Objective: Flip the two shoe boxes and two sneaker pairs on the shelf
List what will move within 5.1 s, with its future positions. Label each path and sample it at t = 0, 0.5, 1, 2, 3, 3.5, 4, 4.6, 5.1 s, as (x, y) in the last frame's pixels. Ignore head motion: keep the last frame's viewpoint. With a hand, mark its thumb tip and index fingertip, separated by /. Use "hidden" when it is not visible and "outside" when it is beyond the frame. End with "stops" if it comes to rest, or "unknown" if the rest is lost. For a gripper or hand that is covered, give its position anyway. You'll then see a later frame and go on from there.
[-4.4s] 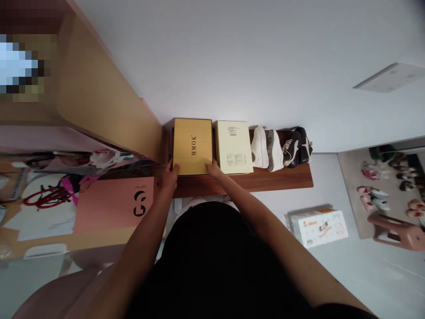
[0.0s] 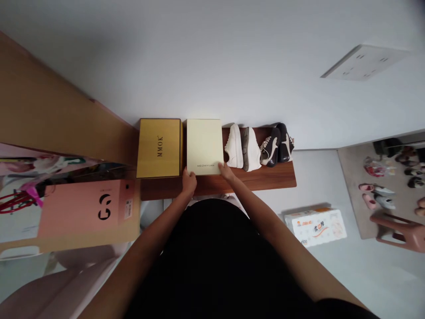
left hand: (191, 173)/(188, 166) (230, 170)/(225, 159) (240, 166)/(232, 159) (241, 156)/(239, 156) (275, 164)/(273, 161) (276, 160)/(275, 157) (280, 156)/(278, 155) (242, 179)/(239, 184) (163, 178)/(166, 182)
right hand: (217, 163)/(215, 163) (255, 167)/(257, 164) (249, 168)/(250, 164) (246, 162)/(244, 161) (281, 160)/(285, 160) (283, 161)/(284, 160) (282, 158)/(282, 156) (269, 176)/(267, 173) (216, 176)/(215, 180)

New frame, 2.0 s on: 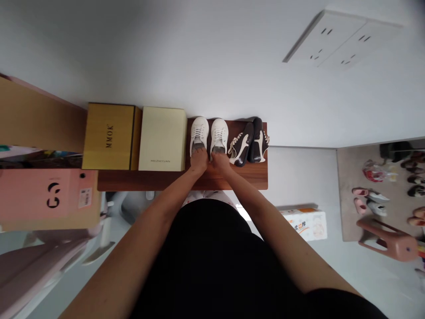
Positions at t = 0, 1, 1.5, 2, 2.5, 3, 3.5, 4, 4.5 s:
yellow shoe box: (110, 136) (110, 136) (110, 136) (110, 136) (110, 136) (110, 136) (108, 142) (105, 148) (115, 140)
cream shoe box: (162, 139) (162, 139) (162, 139) (162, 139) (162, 139) (162, 139) (157, 147) (161, 153) (167, 144)
left hand: (206, 154)/(206, 153) (244, 165)/(243, 161) (245, 161)/(246, 157) (250, 158)/(249, 156) (197, 180)/(194, 186) (114, 171)/(117, 176) unknown
right hand: (212, 160)/(211, 159) (253, 160)/(258, 161) (256, 162)/(258, 161) (255, 159)/(256, 156) (230, 179)/(230, 175) (173, 174)/(174, 178) (163, 167)/(173, 166) (148, 187)/(148, 183) (158, 181)/(157, 175)

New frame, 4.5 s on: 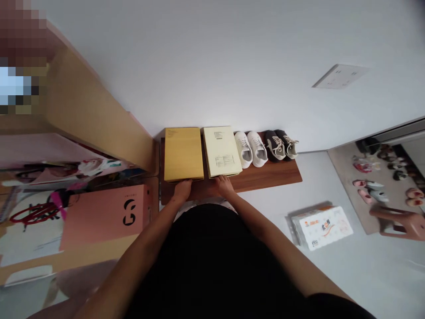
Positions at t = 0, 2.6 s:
yellow shoe box: (183, 153) (203, 143)
left hand: (189, 186)/(193, 186) (281, 153)/(277, 152)

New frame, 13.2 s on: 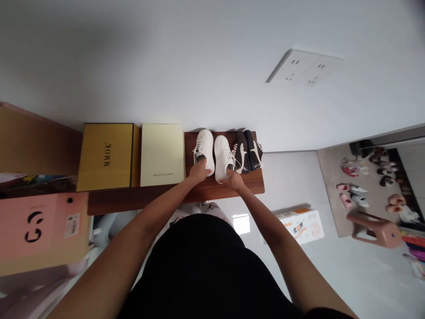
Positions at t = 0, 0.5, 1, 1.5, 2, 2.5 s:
white sneaker: (222, 158) (219, 150) stops
left hand: (210, 172)/(207, 166) (206, 171)/(206, 166) (204, 168)/(204, 166) (232, 173)/(232, 168) (245, 172)/(242, 168) (242, 165)/(243, 164)
right hand: (220, 181)/(223, 178) (214, 175)/(215, 171) (212, 174)/(214, 170) (254, 162)/(259, 158) (254, 169)/(257, 167) (250, 167)/(250, 164)

